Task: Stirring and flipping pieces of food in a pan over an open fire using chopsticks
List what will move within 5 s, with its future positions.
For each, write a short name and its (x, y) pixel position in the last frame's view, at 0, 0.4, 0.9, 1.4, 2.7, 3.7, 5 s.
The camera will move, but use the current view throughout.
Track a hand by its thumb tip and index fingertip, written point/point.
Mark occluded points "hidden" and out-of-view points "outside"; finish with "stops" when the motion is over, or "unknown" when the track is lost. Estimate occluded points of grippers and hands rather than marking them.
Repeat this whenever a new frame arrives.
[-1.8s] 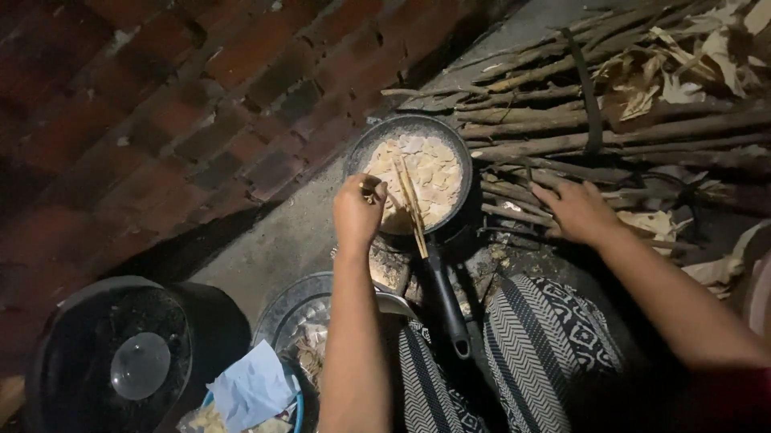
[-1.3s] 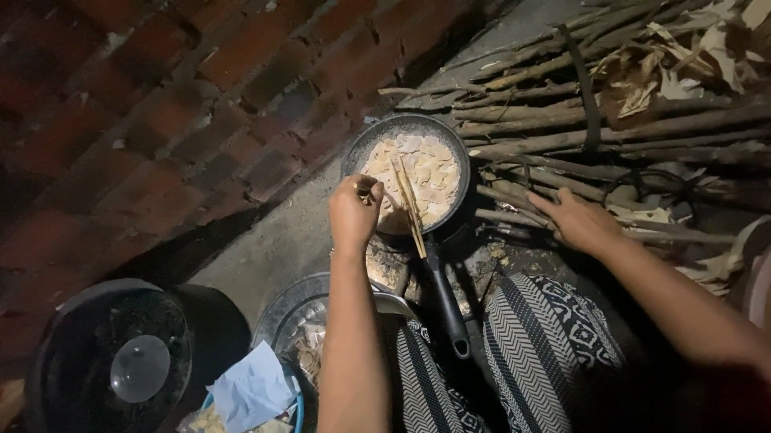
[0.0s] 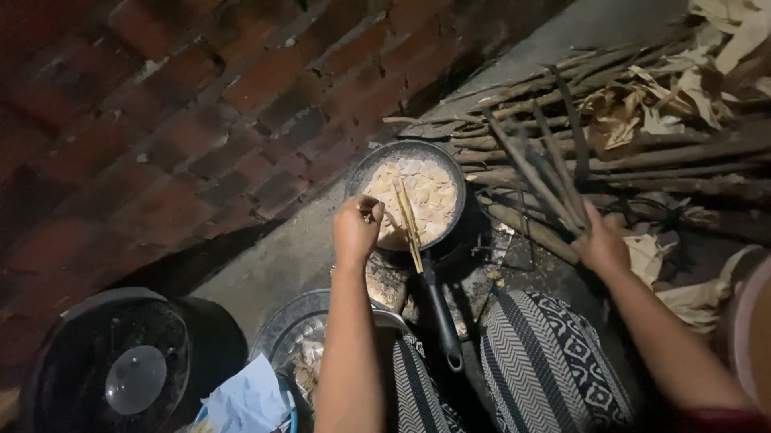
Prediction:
pair of wooden chopsticks: (408, 224) (408, 224) (408, 224) (408, 224) (404, 218) (409, 199) (416, 192)
pair of wooden chopsticks: (373, 214) (373, 215) (373, 217) (370, 214) (366, 208) (352, 214) (359, 218)
bunch of firewood sticks: (548, 178) (541, 171) (533, 173) (530, 175) (476, 179) stops
pale sliced food pieces: (416, 201) (416, 201) (416, 201) (416, 201) (416, 201) (401, 207) (401, 206)
left hand: (376, 207)/(377, 208) (384, 206)/(378, 205) (385, 206)/(380, 205) (380, 205)/(379, 205) (370, 205)/(371, 204) (357, 210)/(357, 210) (363, 208)/(362, 211)
right hand: (573, 241)/(585, 199) (559, 234)/(578, 199) (543, 236)/(569, 202) (543, 243)/(570, 198) (418, 255)/(418, 252) (420, 192)/(413, 188) (416, 183)/(414, 177)

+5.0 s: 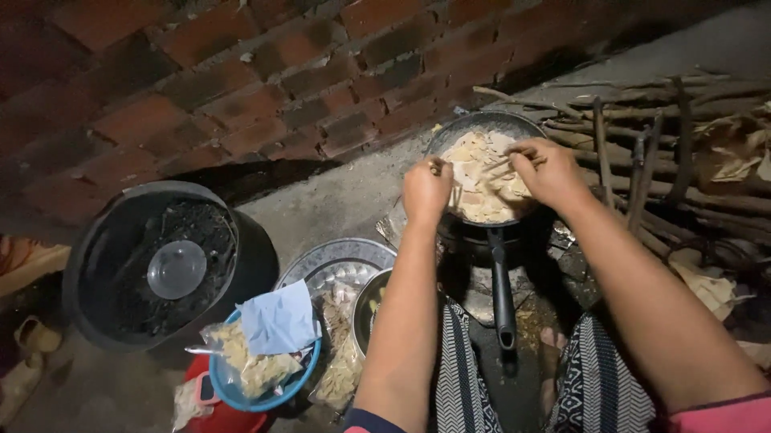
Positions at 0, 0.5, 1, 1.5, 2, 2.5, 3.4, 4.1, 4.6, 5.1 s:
pair of wooden chopsticks: (512, 165) (524, 158) (511, 163) (525, 141) (509, 150) (493, 149) (521, 163) (509, 162) (529, 143) (526, 168)
pair of wooden chopsticks: (442, 176) (445, 174) (440, 167) (429, 161) (436, 164) (427, 160) (431, 167) (424, 165) (425, 170) (445, 181)
left hand: (451, 167)/(446, 170) (452, 174)/(448, 176) (446, 169)/(446, 176) (433, 152)/(441, 165) (439, 159)/(449, 171) (442, 156)/(442, 159) (434, 170)/(435, 173) (432, 161)/(437, 162) (429, 162)/(433, 165) (453, 174)/(450, 185)
right hand: (512, 157)/(510, 150) (541, 145)/(536, 139) (518, 151)/(513, 149) (544, 128)/(540, 128) (519, 137)/(515, 142) (493, 147)/(488, 141) (522, 150)/(521, 143) (514, 145)/(508, 149) (541, 133)/(539, 127) (529, 152)/(518, 154)

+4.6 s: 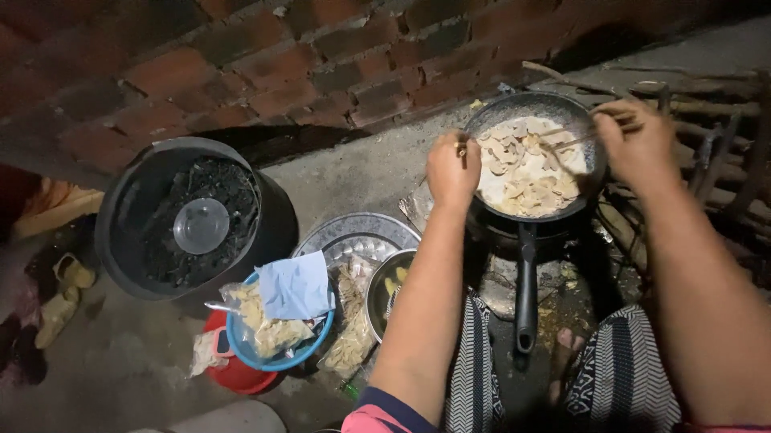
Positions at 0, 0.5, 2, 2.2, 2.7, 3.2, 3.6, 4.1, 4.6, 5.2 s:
pair of wooden chopsticks: (585, 133) (578, 162) (582, 132) (596, 134) (564, 153) (577, 143) (545, 140) (582, 134) (573, 145) (599, 142)
pair of wooden chopsticks: (463, 152) (483, 167) (482, 150) (483, 157) (477, 150) (480, 151) (481, 151) (481, 151) (481, 152) (530, 171)
left hand: (468, 144)/(471, 147) (493, 159)/(488, 172) (494, 142)/(493, 145) (497, 152)/(494, 156) (481, 144)/(483, 149) (490, 147)/(489, 154) (493, 151)/(493, 155) (492, 150)/(495, 158) (490, 150)/(495, 156) (546, 175)/(548, 175)
right hand: (600, 123)/(599, 115) (583, 143)/(570, 144) (600, 119)/(596, 117) (602, 118)/(595, 118) (577, 134)/(570, 138) (590, 124)/(587, 127) (552, 139)/(547, 134) (590, 118)/(586, 125) (591, 122)/(583, 130) (612, 123)/(610, 123)

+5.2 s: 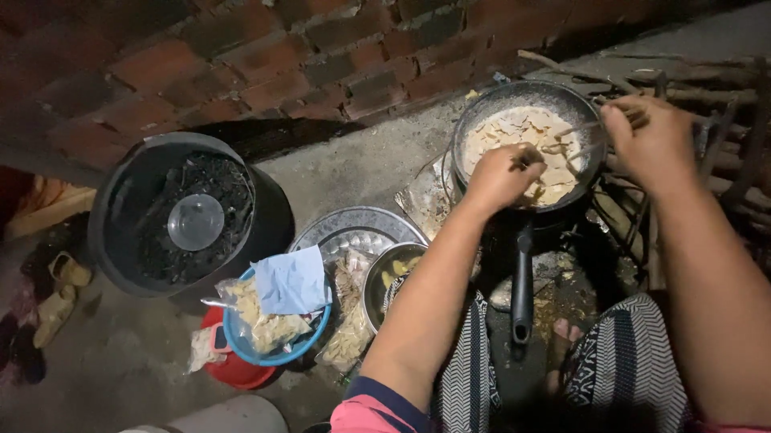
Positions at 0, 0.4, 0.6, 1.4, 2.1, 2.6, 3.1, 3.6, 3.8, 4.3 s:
pair of wooden chopsticks: (595, 132) (547, 162) (576, 144) (576, 162) (583, 153) (585, 146) (576, 157) (548, 163) stops
pair of wooden chopsticks: (525, 162) (488, 162) (475, 156) (479, 157) (462, 142) stops
left hand: (541, 166)/(544, 166) (490, 141)/(489, 153) (478, 136)/(475, 155) (485, 143)/(483, 164) (473, 138)/(476, 147) (471, 140)/(476, 150) (473, 142)/(480, 143) (470, 151)/(471, 162) (467, 145)/(473, 159) (467, 145)/(476, 156)
right hand: (608, 112)/(606, 112) (555, 141)/(552, 140) (589, 122)/(589, 120) (580, 136)/(580, 144) (581, 135)/(587, 135) (577, 135)/(581, 141) (578, 132)/(577, 141) (552, 144)/(544, 148) (556, 138)/(558, 136) (550, 142)/(550, 140)

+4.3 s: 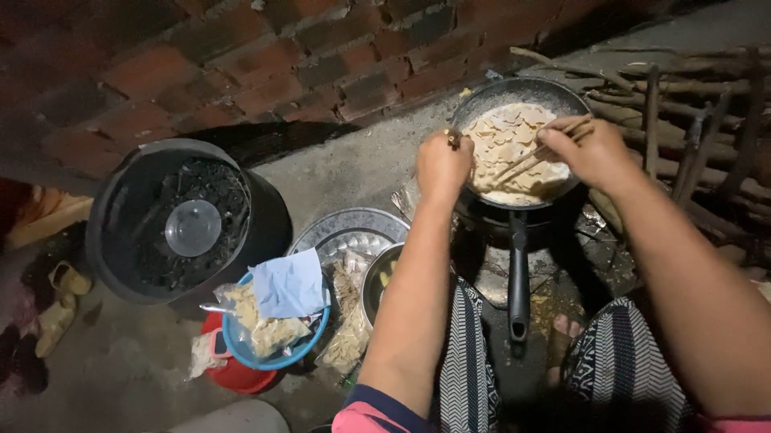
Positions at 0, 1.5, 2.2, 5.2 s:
pair of wooden chopsticks: (540, 153) (577, 124) (565, 118) (562, 148)
left hand: (459, 143)/(468, 153) (460, 131)/(461, 137) (473, 125)/(471, 130) (479, 158)/(484, 151)
right hand: (542, 137)/(541, 135) (582, 106)/(582, 106) (572, 107)/(567, 104) (561, 138)/(562, 149)

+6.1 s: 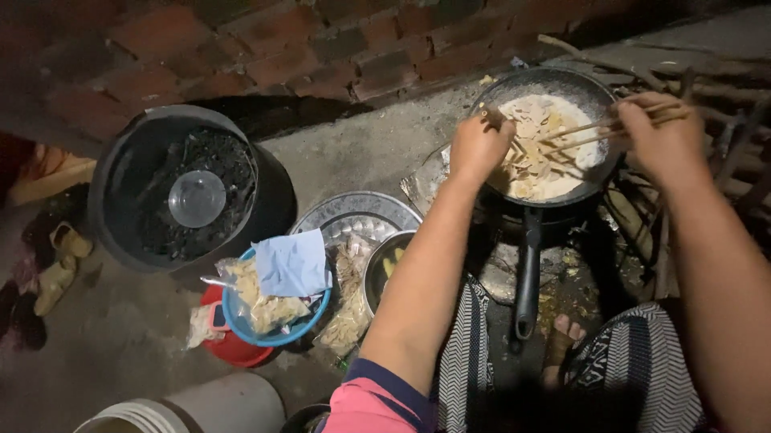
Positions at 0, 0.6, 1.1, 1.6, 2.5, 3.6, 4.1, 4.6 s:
pair of wooden chopsticks: (608, 126) (625, 120) (579, 142) (570, 140) (551, 120) (610, 125) (593, 139) (594, 126)
pair of wooden chopsticks: (506, 136) (498, 122) (496, 120) (486, 117) (487, 119) (486, 120) (499, 125) (496, 125)
left hand: (508, 123)/(504, 142) (506, 126)/(505, 140) (504, 126)/(506, 142) (495, 123)/(492, 135) (499, 123)/(501, 135) (491, 123)/(484, 132) (509, 133)/(507, 152) (506, 134)/(497, 146)
right hand: (622, 107)/(615, 106) (635, 105)/(631, 105) (585, 125)/(577, 129) (577, 125)/(572, 125) (561, 110)/(555, 109) (609, 110)/(611, 105) (601, 115)/(600, 114) (601, 114)/(598, 115)

